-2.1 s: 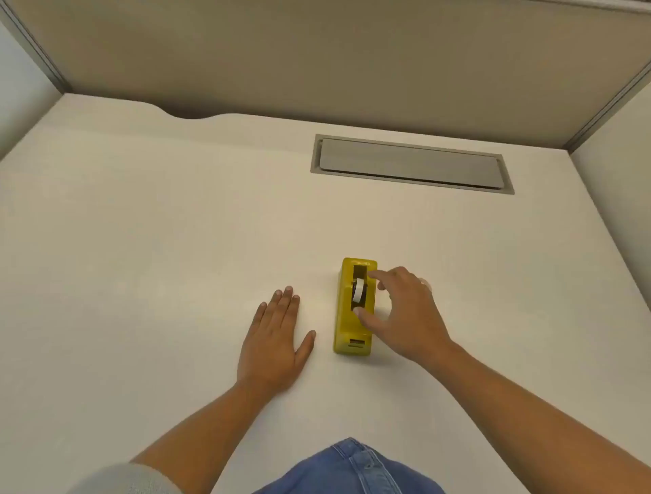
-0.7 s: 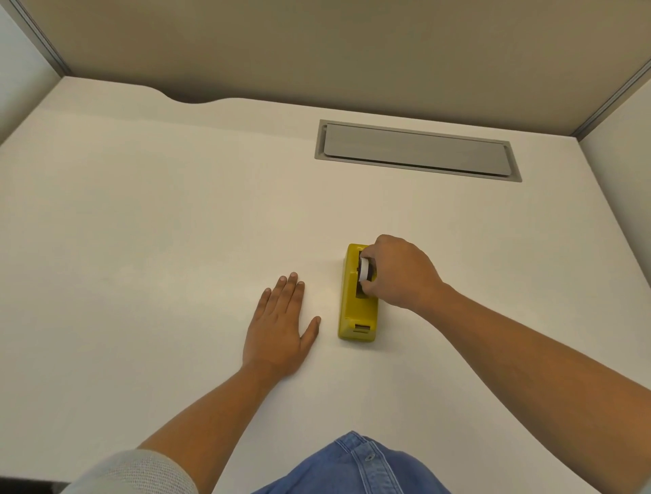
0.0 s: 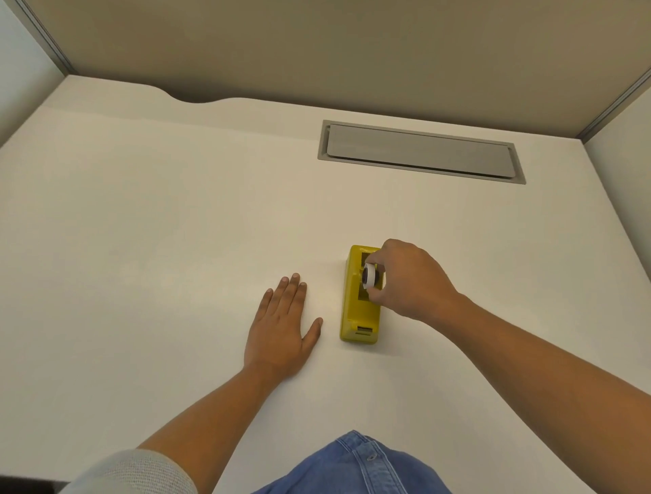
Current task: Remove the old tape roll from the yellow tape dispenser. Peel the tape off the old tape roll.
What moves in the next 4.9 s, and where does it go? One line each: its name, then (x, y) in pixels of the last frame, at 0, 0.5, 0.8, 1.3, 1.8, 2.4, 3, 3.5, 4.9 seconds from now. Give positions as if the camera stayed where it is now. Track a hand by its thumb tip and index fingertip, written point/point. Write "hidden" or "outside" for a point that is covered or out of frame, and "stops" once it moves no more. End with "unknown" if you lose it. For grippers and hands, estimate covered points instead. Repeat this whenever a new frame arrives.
white tape roll: (370, 276) (381, 296) (382, 316) (383, 327) (389, 341) (394, 339) (418, 313) (413, 311) (411, 317)
black dispenser spindle: (367, 276) (379, 296) (379, 316) (383, 326) (386, 340) (384, 336) (380, 324) (382, 312) (375, 319)
left hand: (316, 316)/(301, 281) (340, 304)/(337, 294) (351, 298)/(367, 300) (378, 327)/(378, 313) (374, 345)/(377, 326) (371, 334)/(379, 328) (361, 321)/(370, 315) (363, 311)/(372, 305) (358, 318)/(368, 313)
right hand: (366, 290)/(373, 280) (376, 306)/(374, 293) (374, 329)/(376, 316) (375, 341)/(368, 305) (380, 360)/(373, 314) (384, 357)/(378, 312) (409, 326)/(406, 295) (411, 326)/(410, 298) (418, 288)/(426, 261)

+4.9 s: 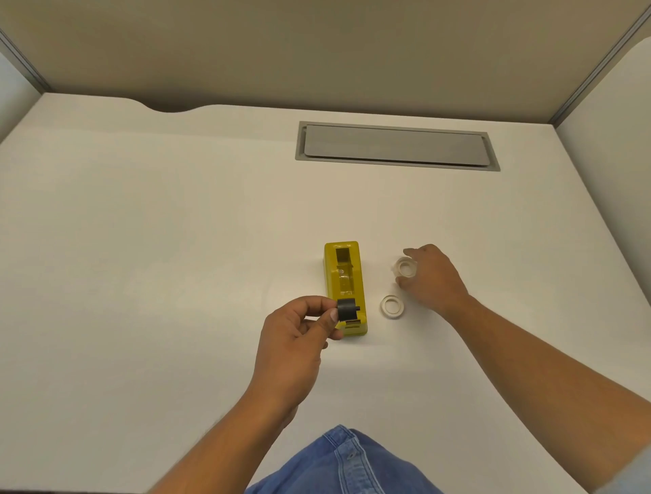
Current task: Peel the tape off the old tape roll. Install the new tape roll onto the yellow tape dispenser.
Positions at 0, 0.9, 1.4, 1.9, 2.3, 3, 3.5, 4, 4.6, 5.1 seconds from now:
black dispenser spindle: (347, 309) (351, 303) (347, 314) (354, 316) (348, 296) (341, 263) (344, 265) (346, 270) (345, 273) (347, 266)
clear tape roll: (405, 269) (385, 302) (357, 319) (349, 321) (348, 296) (343, 258) (344, 261) (341, 266) (338, 270) (343, 263)
left hand: (331, 309)/(339, 304) (334, 303)/(343, 295) (333, 311)/(343, 308) (343, 310)/(349, 315) (337, 293)/(343, 294) (332, 260)/(334, 262) (335, 259)/(339, 261) (332, 264)/(336, 263) (331, 267)/(333, 266) (333, 262)/(335, 261)
right hand: (398, 279)/(406, 252) (385, 319)/(388, 283) (357, 340)/(358, 292) (349, 340)/(349, 292) (351, 319)/(348, 278) (345, 270)/(342, 248) (344, 278)/(344, 253) (339, 280)/(343, 255) (334, 282)/(342, 259) (343, 278)/(341, 252)

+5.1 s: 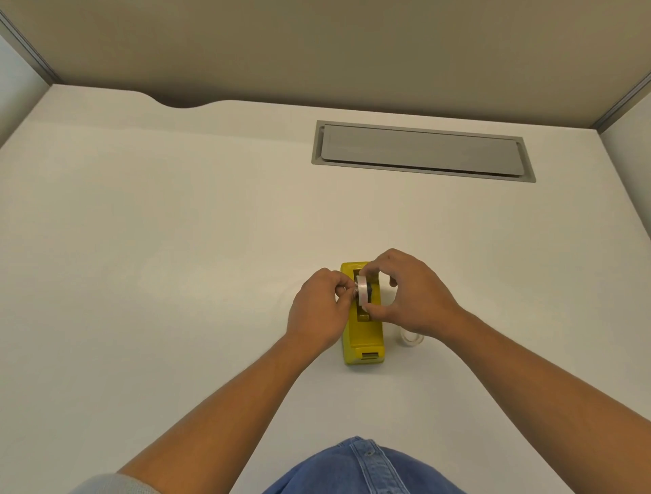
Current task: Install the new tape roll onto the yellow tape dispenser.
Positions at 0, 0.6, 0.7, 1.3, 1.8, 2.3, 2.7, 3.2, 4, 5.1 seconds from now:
left hand: (350, 285)/(352, 284) (341, 290)/(339, 282) (344, 297)/(339, 284) (353, 301)/(344, 282) (353, 303)/(344, 282) (354, 303)/(344, 284) (351, 304)/(344, 283) (348, 301)/(342, 278) (361, 310)/(369, 282) (370, 300)/(365, 280)
right hand: (361, 305)/(360, 275) (360, 304)/(359, 272) (362, 304)/(359, 273) (364, 306)/(362, 274) (362, 310)/(360, 274) (359, 307)/(361, 278) (363, 317)/(371, 274) (379, 313)/(380, 284) (359, 296)/(367, 289) (373, 285)/(373, 294)

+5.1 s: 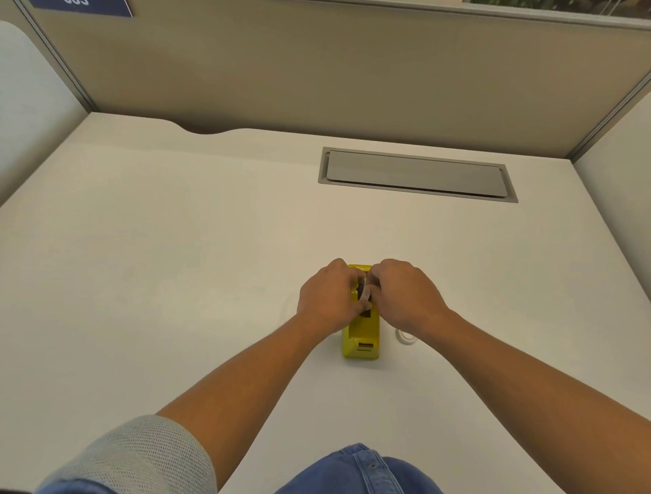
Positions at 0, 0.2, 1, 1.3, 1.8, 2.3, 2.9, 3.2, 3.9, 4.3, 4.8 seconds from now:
left hand: (372, 296)/(367, 280) (373, 295)/(373, 271) (373, 294)/(370, 284) (370, 292)/(363, 285) (373, 296)/(365, 284) (363, 281)/(364, 281) (368, 293)/(365, 283) (368, 295)/(364, 285) (365, 295)/(363, 283) (372, 305)/(370, 287) (368, 307)/(367, 283)
right hand: (373, 282)/(373, 291) (374, 288)/(374, 296) (371, 282)/(371, 291) (371, 280)/(369, 287) (370, 280)/(368, 286) (371, 280)/(370, 284) (372, 283)/(371, 287) (372, 284)/(371, 289) (369, 286)/(370, 290) (367, 292)/(367, 295) (369, 299)/(368, 305)

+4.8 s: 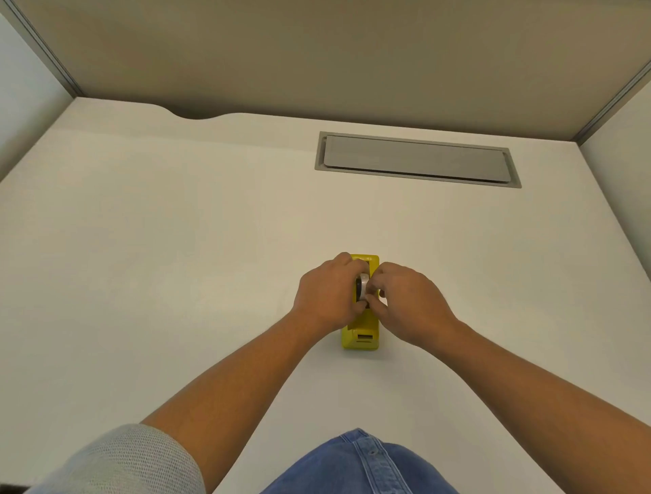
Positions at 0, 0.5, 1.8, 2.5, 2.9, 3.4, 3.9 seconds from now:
left hand: (366, 298)/(365, 274) (372, 319)/(363, 270) (375, 340)/(357, 275) (374, 341)/(357, 275) (370, 345)/(357, 277) stops
right hand: (368, 290)/(367, 296) (373, 301)/(370, 307) (372, 345)/(373, 345) (373, 347)/(378, 349) (375, 351)/(380, 349) (381, 342)/(382, 337) (370, 347)/(377, 335)

